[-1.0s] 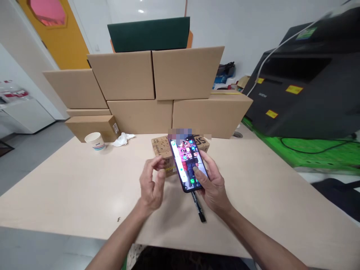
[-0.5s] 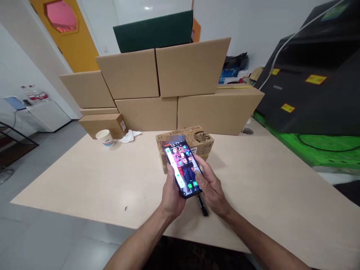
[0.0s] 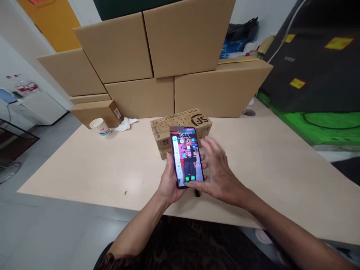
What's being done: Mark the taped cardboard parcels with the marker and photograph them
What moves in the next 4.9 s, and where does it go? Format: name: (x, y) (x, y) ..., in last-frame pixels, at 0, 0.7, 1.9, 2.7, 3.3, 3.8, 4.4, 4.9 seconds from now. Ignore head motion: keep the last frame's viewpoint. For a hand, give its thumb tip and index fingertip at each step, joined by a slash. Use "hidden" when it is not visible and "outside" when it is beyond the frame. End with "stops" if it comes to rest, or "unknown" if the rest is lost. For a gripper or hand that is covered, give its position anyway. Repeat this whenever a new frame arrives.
smartphone with red case: (187, 157) (196, 171) (191, 166) stops
left hand: (169, 149)/(196, 150) (180, 158)/(205, 162) (176, 157)/(201, 159) (176, 156)/(200, 157) (177, 155)/(200, 156) (176, 155)/(200, 158) (174, 157)/(199, 159) (177, 157)/(202, 160)
right hand: (187, 180)/(203, 138) (199, 197)/(187, 177) (201, 209)/(192, 195) (211, 202)/(204, 192) (206, 202)/(198, 193) (209, 199)/(201, 189) (206, 197)/(197, 185) (211, 158)/(208, 139)

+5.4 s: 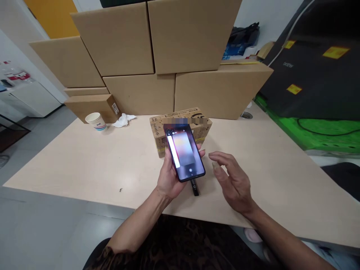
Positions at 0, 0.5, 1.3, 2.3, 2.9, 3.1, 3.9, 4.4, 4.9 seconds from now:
smartphone with red case: (184, 152) (184, 147) (186, 142) (188, 144) (188, 144) (188, 144) (194, 148) (198, 151) (203, 156)
left hand: (168, 145)/(193, 141) (166, 141)/(193, 136) (170, 137)/(195, 133) (172, 137)/(195, 133) (172, 138)/(195, 133) (173, 138)/(194, 133) (180, 140)/(202, 138) (183, 143)/(207, 144) (190, 147)/(212, 153)
right hand: (213, 169)/(207, 159) (208, 174)/(205, 159) (204, 173)/(198, 161) (205, 176)/(202, 157) (206, 176)/(204, 159) (206, 176)/(204, 160) (213, 162)/(212, 142) (218, 165)/(218, 151) (217, 166)/(211, 152)

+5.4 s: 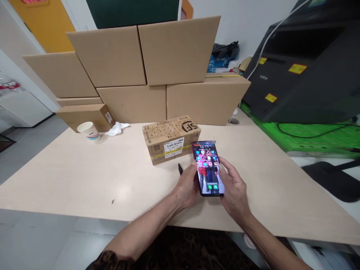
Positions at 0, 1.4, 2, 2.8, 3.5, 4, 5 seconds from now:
smartphone with red case: (208, 169) (217, 158) (208, 152) (192, 153) (194, 152) stops
SF cardboard parcel with yellow tape: (171, 140) (171, 140) (171, 140) (171, 140) (171, 140) (171, 140) (164, 133)
left hand: (198, 157)/(207, 162) (192, 160)/(196, 161) (181, 164)/(187, 162) (140, 161)/(148, 153) (154, 150)/(139, 130) (160, 155)/(143, 128) (153, 159)/(130, 131)
right hand: (219, 166)/(215, 158) (224, 151)/(228, 151) (223, 148)/(227, 149) (225, 151)/(225, 150) (224, 156)/(227, 153) (227, 153)/(232, 151) (195, 132)/(189, 125)

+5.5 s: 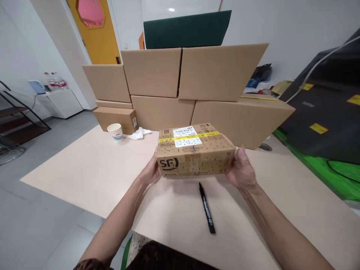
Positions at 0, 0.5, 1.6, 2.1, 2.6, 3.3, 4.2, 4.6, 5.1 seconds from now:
SF cardboard parcel with yellow tape: (195, 151) (197, 144) (194, 145) (202, 145) (196, 145) (205, 143) (192, 146) (199, 144) (191, 149)
left hand: (160, 148)/(171, 148) (169, 156)/(175, 156) (166, 155)/(167, 143) (160, 155)/(172, 148) (160, 153)/(172, 150) (180, 173)/(173, 145) (168, 155)/(167, 144) (169, 159)/(162, 140) unknown
right hand: (238, 145)/(215, 133) (228, 145)/(221, 136) (235, 150)/(230, 134) (240, 141)/(227, 134) (241, 140)/(218, 134) (246, 136)/(228, 133) (235, 143)/(218, 138) (247, 140)/(230, 134) (230, 142)/(218, 141)

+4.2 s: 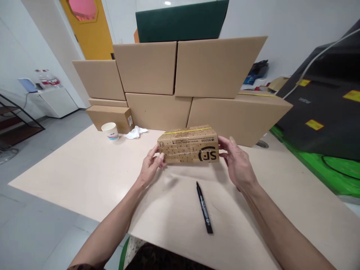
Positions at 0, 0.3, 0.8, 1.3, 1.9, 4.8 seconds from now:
SF cardboard parcel with yellow tape: (188, 146) (196, 143) (187, 148) (190, 146) (195, 146) (173, 150)
right hand: (232, 141)/(214, 136) (244, 138)/(227, 132) (227, 140)/(215, 140) (227, 147)/(221, 134) (217, 145)/(212, 144) (201, 154)/(201, 152)

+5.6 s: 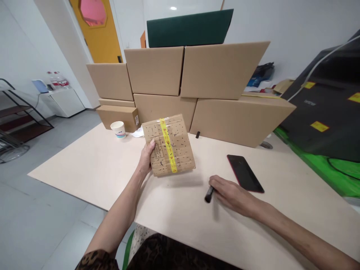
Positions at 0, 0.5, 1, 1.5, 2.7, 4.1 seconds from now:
SF cardboard parcel with yellow tape: (169, 146) (182, 155) (194, 157) (200, 161) (200, 161) (202, 156)
black marker pen: (210, 192) (258, 177) (264, 174) (271, 170) (260, 169) (236, 205)
left hand: (155, 141)/(160, 138) (178, 137)/(179, 146) (208, 179)/(190, 149) (200, 188)/(197, 161) (197, 185)/(200, 160) (219, 203)/(238, 188)
right hand: (216, 189)/(211, 192) (234, 171)/(230, 167) (236, 169)/(232, 165) (238, 162)/(240, 169) (232, 161)/(231, 169) (234, 172)/(254, 161)

